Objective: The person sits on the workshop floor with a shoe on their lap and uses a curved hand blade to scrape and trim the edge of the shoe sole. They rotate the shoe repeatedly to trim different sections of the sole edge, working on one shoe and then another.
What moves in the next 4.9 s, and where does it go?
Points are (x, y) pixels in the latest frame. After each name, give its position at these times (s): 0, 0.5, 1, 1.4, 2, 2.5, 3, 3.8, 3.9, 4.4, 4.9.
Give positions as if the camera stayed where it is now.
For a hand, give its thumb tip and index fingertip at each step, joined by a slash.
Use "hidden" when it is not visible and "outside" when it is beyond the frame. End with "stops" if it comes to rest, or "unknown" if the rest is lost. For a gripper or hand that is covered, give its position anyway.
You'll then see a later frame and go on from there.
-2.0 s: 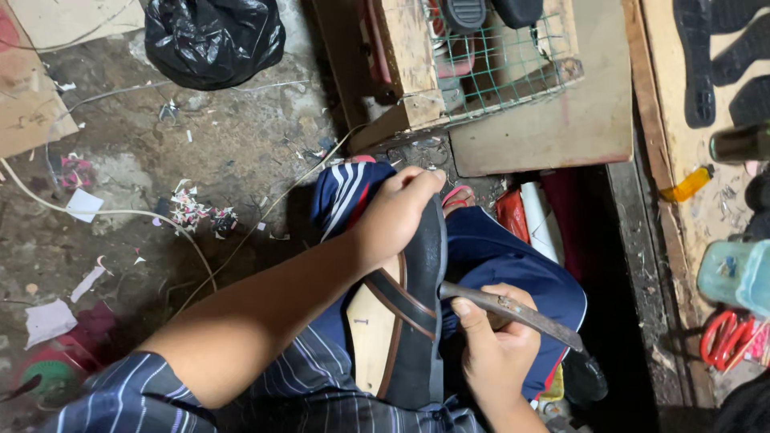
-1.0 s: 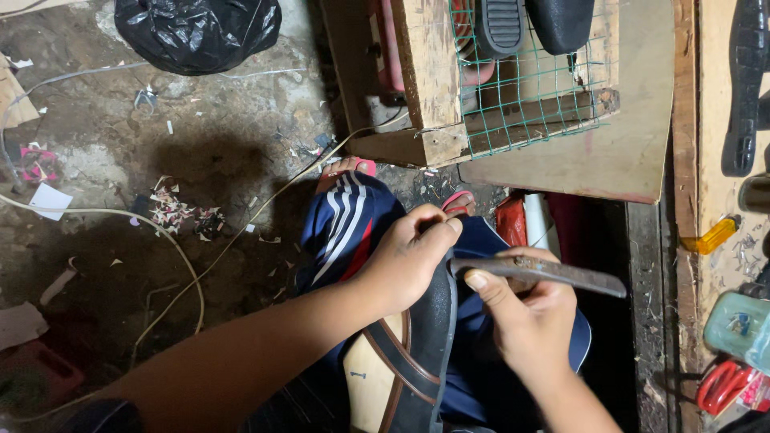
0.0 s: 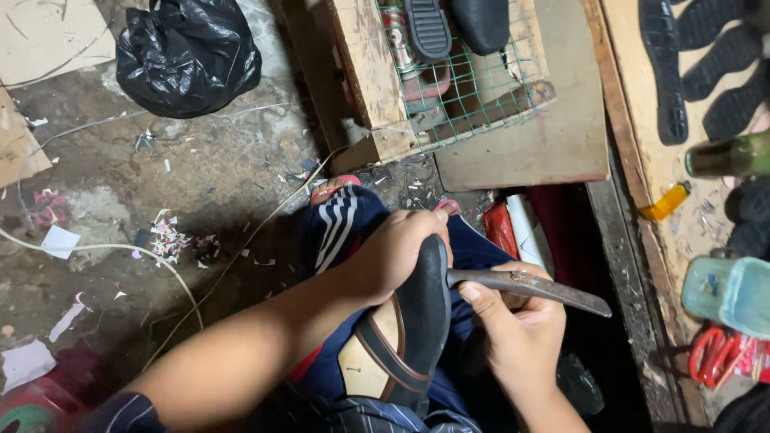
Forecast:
black strap shoe on wooden last: (403, 331) (411, 317) (423, 340) (486, 375) (484, 382) (396, 315) (388, 260) (387, 256) (386, 251) (388, 252) (389, 256)
curved metal cobbler's hand tool: (527, 285) (519, 254) (533, 285) outside outside outside (475, 430) (503, 389) (503, 379) (507, 336) (499, 279)
left hand: (437, 224)/(445, 257) (436, 217)/(438, 248) (460, 337)/(434, 271) (490, 420)/(538, 345) outside/(522, 358) (391, 303)/(419, 306) (402, 286)/(420, 259) (393, 293)/(402, 265) (396, 291)/(402, 261) (398, 299)/(396, 265) (399, 308)/(403, 267)
right hand: (467, 289)/(488, 283) (462, 265)/(482, 250) (491, 300)/(476, 269) outside/(532, 383) (517, 423)/(572, 355) outside/(465, 397) (414, 400)/(427, 377) (443, 370)/(450, 354) (443, 363)/(448, 347) (452, 329)/(456, 316) (450, 284)/(451, 274)

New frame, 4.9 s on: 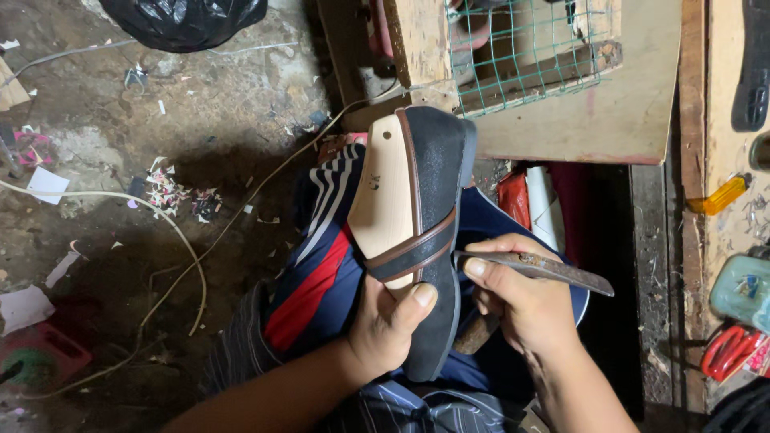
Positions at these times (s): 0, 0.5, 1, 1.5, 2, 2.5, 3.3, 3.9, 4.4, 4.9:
black strap shoe on wooden last: (417, 235) (415, 226) (466, 259) (467, 357) outside (474, 396) (481, 367) (421, 347) stops
curved metal cobbler's hand tool: (533, 266) (546, 215) (542, 400) outside outside outside outside outside (523, 350) (522, 324)
left hand: (427, 294)/(430, 246) (424, 276)/(418, 233) (445, 232)/(491, 231) outside/(439, 412) outside (467, 426)/(535, 399) (463, 384)/(478, 270) (437, 263)/(415, 254) (448, 266)/(428, 256) (450, 263)/(428, 259)
right hand: (478, 267)/(478, 255) (465, 231)/(475, 225) (474, 389)/(541, 340) (475, 422)/(534, 376) outside/(555, 393) (506, 402)/(529, 384) outside/(545, 374) outside/(480, 398) (472, 353)/(480, 345) (462, 326)/(472, 317)

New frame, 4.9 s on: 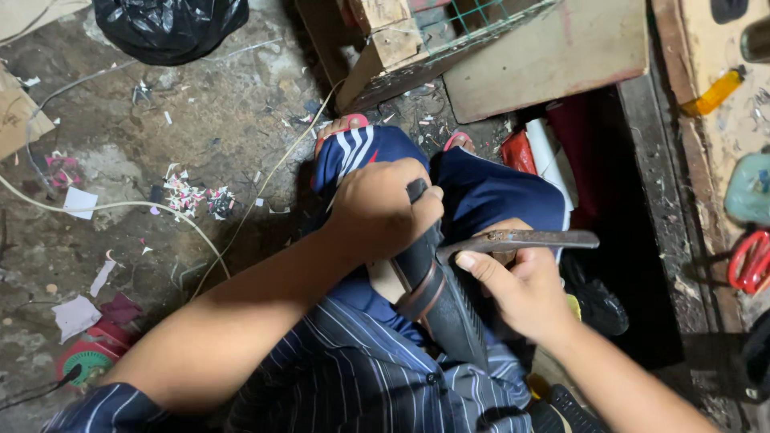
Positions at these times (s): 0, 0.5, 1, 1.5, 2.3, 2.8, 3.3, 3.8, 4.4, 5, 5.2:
black strap shoe on wooden last: (427, 283) (423, 281) (434, 275) (454, 272) (455, 259) (455, 262) (451, 255) (471, 279) (453, 265) (461, 253) (462, 252)
curved metal cobbler's hand tool: (517, 239) (517, 245) (532, 225) (557, 217) (566, 191) (550, 181) (544, 151) (582, 303) (536, 265) (525, 250) (556, 240)
left hand: (439, 194)/(419, 197) (434, 187)/(414, 190) (444, 200)/(436, 183) (470, 254)/(463, 171) (471, 237)/(469, 196) (478, 236)/(473, 187) (465, 231)/(459, 180) (468, 181)/(477, 206) (446, 184)/(451, 207) (448, 170)/(459, 187) (450, 165)/(464, 183)
right hand: (459, 251)/(469, 244) (453, 249)/(471, 237) (478, 247)/(486, 238) (509, 228)/(516, 228) (509, 216)/(519, 212) (507, 202)/(516, 208) (489, 194)/(505, 184) (504, 280)/(546, 283) (477, 247)/(506, 238) (476, 229)/(504, 221) (480, 236)/(520, 241)

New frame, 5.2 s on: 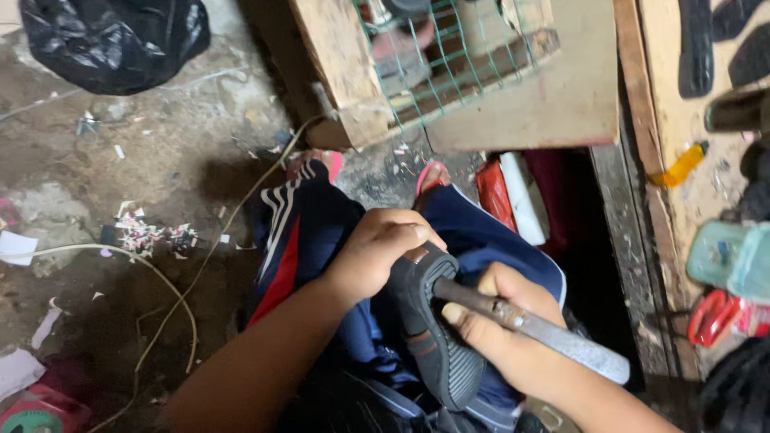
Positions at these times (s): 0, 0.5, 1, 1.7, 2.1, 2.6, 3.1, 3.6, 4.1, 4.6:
curved metal cobbler's hand tool: (527, 325) (536, 295) (531, 323) (535, 290) (528, 317) (539, 262) (522, 302) (514, 331) (538, 362) (512, 343)
left hand: (421, 232)/(436, 247) (431, 262)/(442, 280) (423, 248)/(437, 263) (425, 248)/(426, 266) (424, 232)/(422, 255) (429, 228)/(435, 249) (418, 225)/(418, 248) (427, 222)/(429, 246) (424, 232)/(427, 252) (425, 222)/(423, 233)
right hand: (451, 315)/(491, 321) (462, 325)/(495, 322) (455, 300)/(495, 312) (452, 296)/(486, 291) (454, 317)/(495, 315) (472, 291)/(497, 285) (450, 298)/(477, 291) (462, 311)/(481, 299) (475, 341)/(494, 335) (461, 315)/(483, 312)

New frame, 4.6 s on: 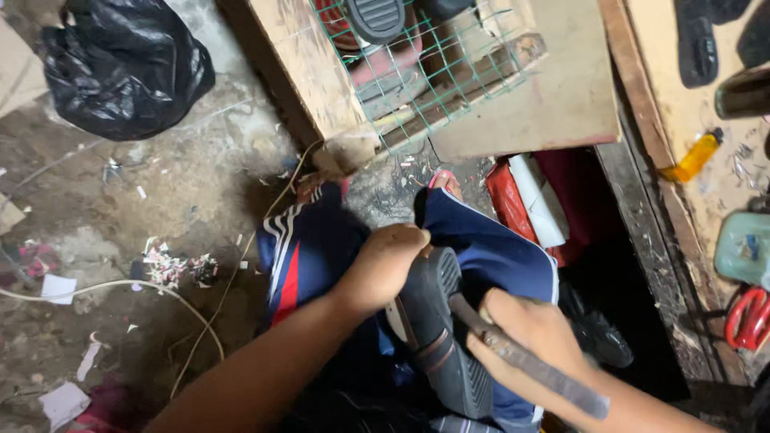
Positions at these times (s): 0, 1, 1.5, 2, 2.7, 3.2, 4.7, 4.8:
black strap shoe on wooden last: (439, 331) outside (471, 426) (452, 405) (381, 421) outside outside outside
curved metal cobbler's hand tool: (523, 357) outside outside outside (542, 364) (622, 406) outside outside
left hand: (427, 237)/(428, 248) outside/(514, 389) outside/(509, 373) outside/(484, 345) (377, 343)/(394, 278) outside outside outside
right hand: (469, 331)/(491, 326) outside outside outside (501, 353)/(518, 347) (543, 394)/(562, 380) outside outside

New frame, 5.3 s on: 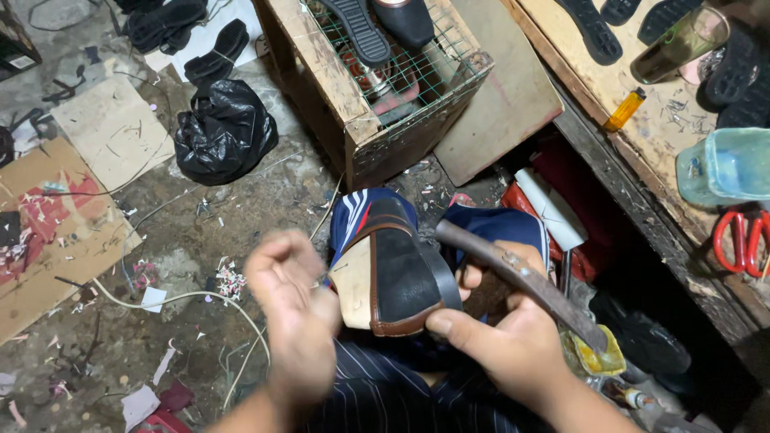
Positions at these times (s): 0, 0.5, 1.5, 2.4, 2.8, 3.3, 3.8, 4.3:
black strap shoe on wooden last: (391, 267) (420, 257) (393, 219) (392, 217) (397, 212) (379, 212) (441, 236) (444, 247)
curved metal cobbler's hand tool: (523, 277) (581, 383) (509, 315) (508, 297) (489, 309) (506, 283) (528, 355) (523, 344)
left hand: (337, 268)/(309, 206) (398, 284)/(435, 252) (381, 266)/(405, 232) (373, 265)/(400, 229) (376, 261)/(397, 232) (349, 266)/(404, 225) (436, 239)/(448, 241) (439, 248)/(446, 247)
right hand: (443, 330)/(484, 269) (497, 358)/(535, 356) (452, 310)/(481, 309) (448, 303)/(479, 293) (429, 298)/(459, 293) (515, 303)/(527, 274) (498, 346)/(503, 339) (483, 339)/(507, 349)

